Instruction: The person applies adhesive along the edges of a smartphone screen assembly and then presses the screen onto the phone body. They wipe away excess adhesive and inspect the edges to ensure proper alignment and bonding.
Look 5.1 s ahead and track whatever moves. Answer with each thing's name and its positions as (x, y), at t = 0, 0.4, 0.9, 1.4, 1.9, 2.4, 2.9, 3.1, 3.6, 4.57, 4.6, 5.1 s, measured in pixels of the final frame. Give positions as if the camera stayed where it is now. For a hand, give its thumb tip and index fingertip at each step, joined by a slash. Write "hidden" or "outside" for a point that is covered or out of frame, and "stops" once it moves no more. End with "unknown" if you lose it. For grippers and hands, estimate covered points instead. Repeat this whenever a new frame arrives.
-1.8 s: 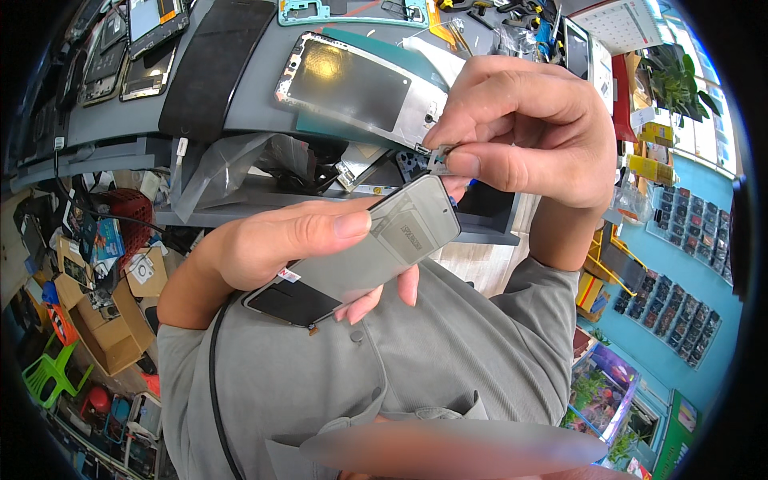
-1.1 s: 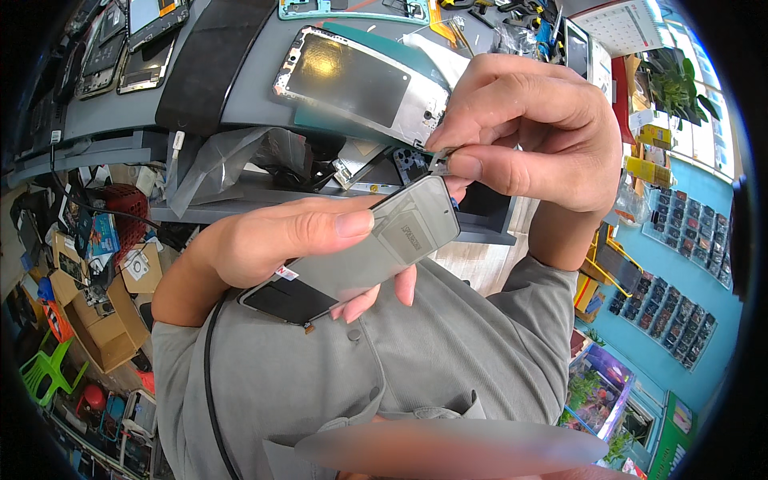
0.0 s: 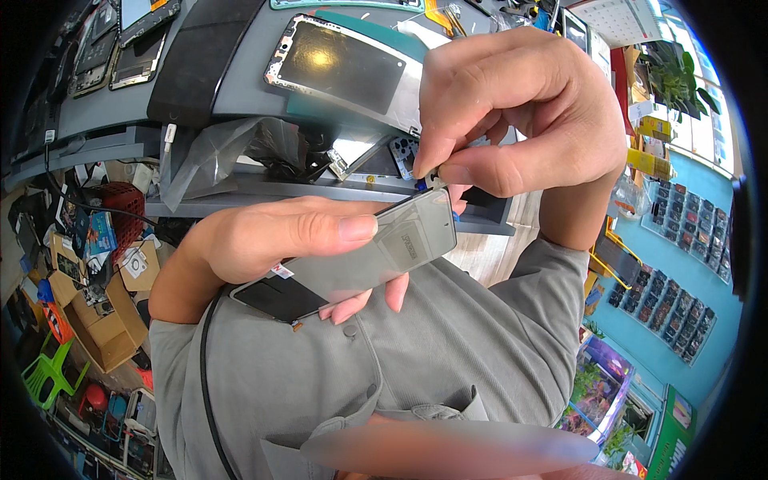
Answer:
small metal razor blade: (434, 178) (434, 187) (439, 187) (438, 189) (433, 193) (429, 179) (424, 160) (432, 166) stops
left hand: (376, 224)/(422, 235) (381, 214)/(413, 284) (376, 216)/(397, 296) (372, 221)/(397, 279) (376, 221)/(395, 296) (367, 225)/(402, 241) (368, 201)/(414, 256) (363, 203)/(403, 266) (363, 211)/(408, 219) (361, 216)/(411, 219) (361, 217)/(411, 219) (357, 221)/(411, 218)
right hand: (457, 173)/(433, 169) (464, 185)/(433, 176) (472, 196)/(434, 182) (468, 195)/(431, 184) (459, 203)/(421, 199) (455, 184)/(426, 173) (447, 167)/(423, 154) (452, 165)/(425, 157) (456, 163)/(427, 153) (455, 172)/(430, 163) stops

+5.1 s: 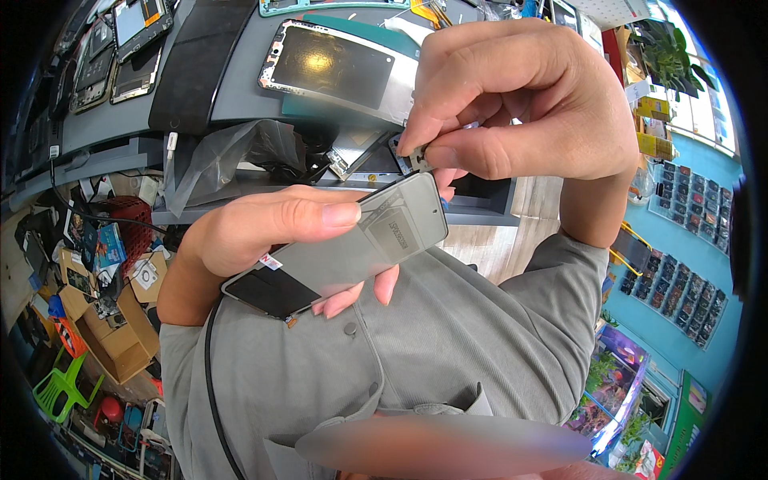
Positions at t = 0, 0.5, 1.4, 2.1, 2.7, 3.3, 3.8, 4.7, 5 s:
smartphone screen assembly: (341, 250) (339, 252) (341, 257) (340, 255) (339, 252) (341, 254) (345, 247) (343, 245) (342, 228)
small metal razor blade: (420, 157) (420, 162) (423, 177) (422, 169) (425, 163) (430, 164) (424, 150) (422, 148) (438, 122)
left hand: (350, 210)/(410, 210) (355, 212)/(408, 213) (366, 206)/(404, 265) (362, 211)/(387, 278) (356, 215)/(400, 247) (362, 204)/(391, 274) (354, 201)/(402, 255) (349, 201)/(403, 231) (335, 184)/(395, 230)
right hand: (444, 159)/(419, 148) (457, 170)/(419, 147) (462, 179)/(429, 172) (442, 168)/(418, 162) (448, 170)/(424, 152) (456, 180)/(424, 155) (447, 166)/(420, 144) (443, 160)/(416, 134) (451, 146)/(431, 102)

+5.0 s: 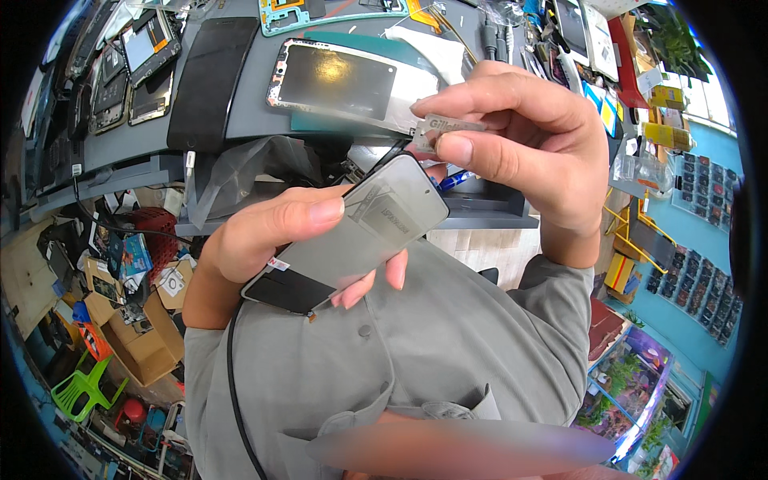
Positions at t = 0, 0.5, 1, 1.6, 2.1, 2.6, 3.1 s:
smartphone screen assembly: (349, 238) (348, 228) (344, 195) (336, 169) (338, 168) (342, 171) (315, 125)
small metal razor blade: (433, 131) (420, 129) (475, 115) (424, 115) (426, 109) (475, 91) (363, 111)
left hand: (337, 197)/(404, 238) (329, 175)/(407, 208) (297, 143)/(379, 107) (244, 141)/(368, 81) (239, 135)/(392, 144) (281, 138)/(358, 76) (379, 219)/(274, 20)
right hand: (448, 154)/(424, 112) (438, 140)/(419, 104) (486, 122)/(472, 85) (444, 120)/(426, 92) (442, 115)/(424, 89) (484, 108)/(486, 67) (350, 201)/(360, 123)

